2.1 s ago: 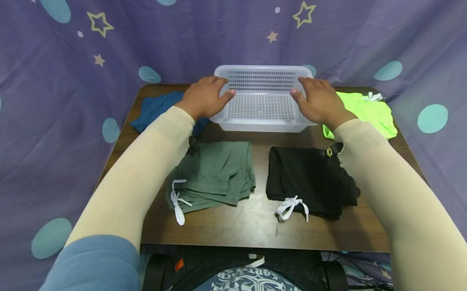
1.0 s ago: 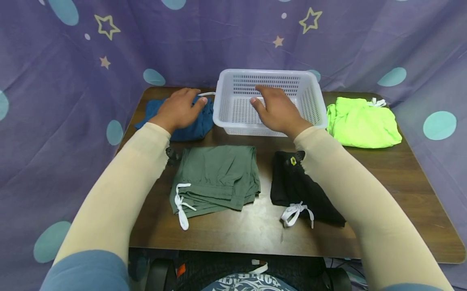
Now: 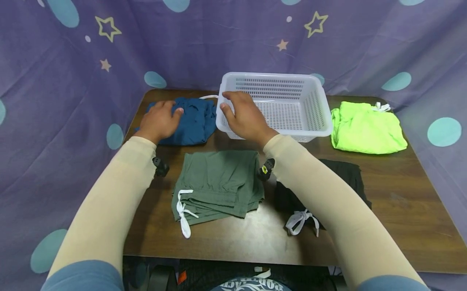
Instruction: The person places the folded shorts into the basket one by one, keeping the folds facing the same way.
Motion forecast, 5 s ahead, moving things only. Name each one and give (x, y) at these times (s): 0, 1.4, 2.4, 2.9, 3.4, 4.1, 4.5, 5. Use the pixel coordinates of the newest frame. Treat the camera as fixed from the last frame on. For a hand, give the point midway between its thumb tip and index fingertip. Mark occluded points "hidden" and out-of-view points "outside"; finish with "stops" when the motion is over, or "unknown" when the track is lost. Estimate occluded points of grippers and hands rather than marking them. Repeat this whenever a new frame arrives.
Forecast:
folded blue shorts: (181, 122) (190, 121) (190, 124) (188, 128) (189, 132) (185, 137) stops
left hand: (173, 104) (161, 121) (151, 124) (151, 133) unknown
right hand: (217, 99) (197, 131) (197, 130) (193, 136) (200, 139) (198, 135) (204, 132) (203, 135)

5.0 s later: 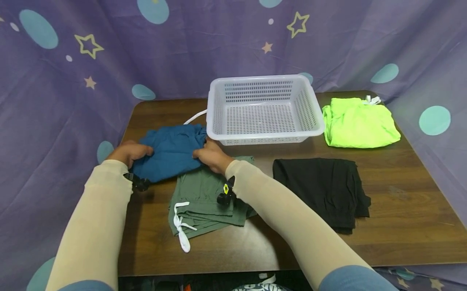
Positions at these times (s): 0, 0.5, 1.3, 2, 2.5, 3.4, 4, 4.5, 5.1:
folded blue shorts: (172, 151) (171, 150) (162, 143) (167, 124) (184, 110) (226, 102) (248, 100) (258, 103) (259, 106)
left hand: (138, 150) (138, 146) (132, 135) (136, 117) (154, 106) (192, 99) (213, 98) (225, 96) (224, 96)
right hand: (194, 144) (196, 142) (186, 137) (195, 115) (214, 100) (254, 92) (275, 93) (285, 97) (285, 100)

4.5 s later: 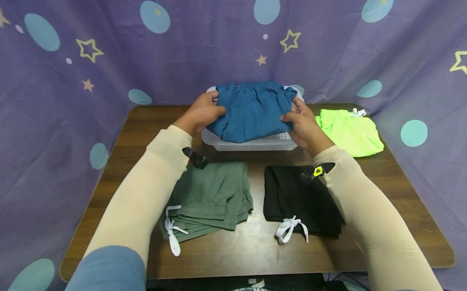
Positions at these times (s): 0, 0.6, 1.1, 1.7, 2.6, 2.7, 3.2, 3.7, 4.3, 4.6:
folded blue shorts: (252, 111) (253, 113) (253, 114) (253, 117) (253, 120) (253, 120) (254, 124) stops
left hand: (221, 103) (220, 103) (221, 104) (223, 109) (225, 113) (225, 113) (224, 114) (225, 112) (221, 112) (229, 108)
right hand: (277, 106) (277, 108) (279, 109) (274, 112) (274, 115) (274, 115) (274, 118) (274, 113) (268, 112) (273, 104)

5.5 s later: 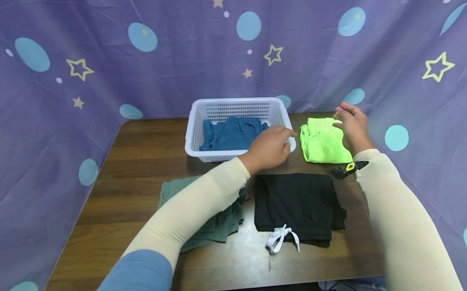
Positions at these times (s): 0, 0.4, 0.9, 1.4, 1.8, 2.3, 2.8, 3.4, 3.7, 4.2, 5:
folded neon green shorts: (330, 141) (330, 141) (332, 141) (329, 143) (322, 147) (318, 147) (318, 148) (320, 150) (319, 150) (323, 149) (337, 140)
left hand: (287, 139) (300, 156) (298, 167) (294, 165) (293, 163) (295, 164) (296, 168) (302, 164) (304, 162) (308, 163) (316, 146)
right hand: (333, 108) (355, 127) (349, 145) (345, 152) (338, 153) (330, 147) (330, 151) (334, 150) (334, 149) (334, 149) (349, 136)

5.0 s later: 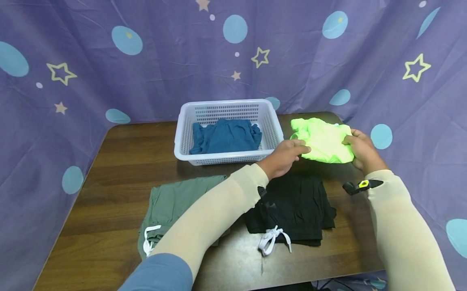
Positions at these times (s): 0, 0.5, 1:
folded neon green shorts: (323, 141) (324, 128) (318, 118)
left hand: (304, 147) (300, 133) (290, 120)
right hand: (336, 136) (338, 122) (334, 113)

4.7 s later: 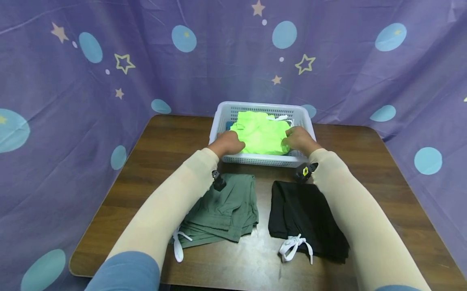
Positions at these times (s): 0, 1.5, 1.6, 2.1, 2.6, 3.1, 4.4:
folded olive green shorts: (219, 209) (219, 209) (219, 209) (219, 209) (222, 199) (224, 192) (223, 189)
left hand: (234, 145) (178, 178) (176, 180) (177, 199) (181, 200) (189, 189) (188, 186)
right hand: (280, 138) (257, 185) (256, 190) (248, 201) (244, 205) (245, 192) (244, 195)

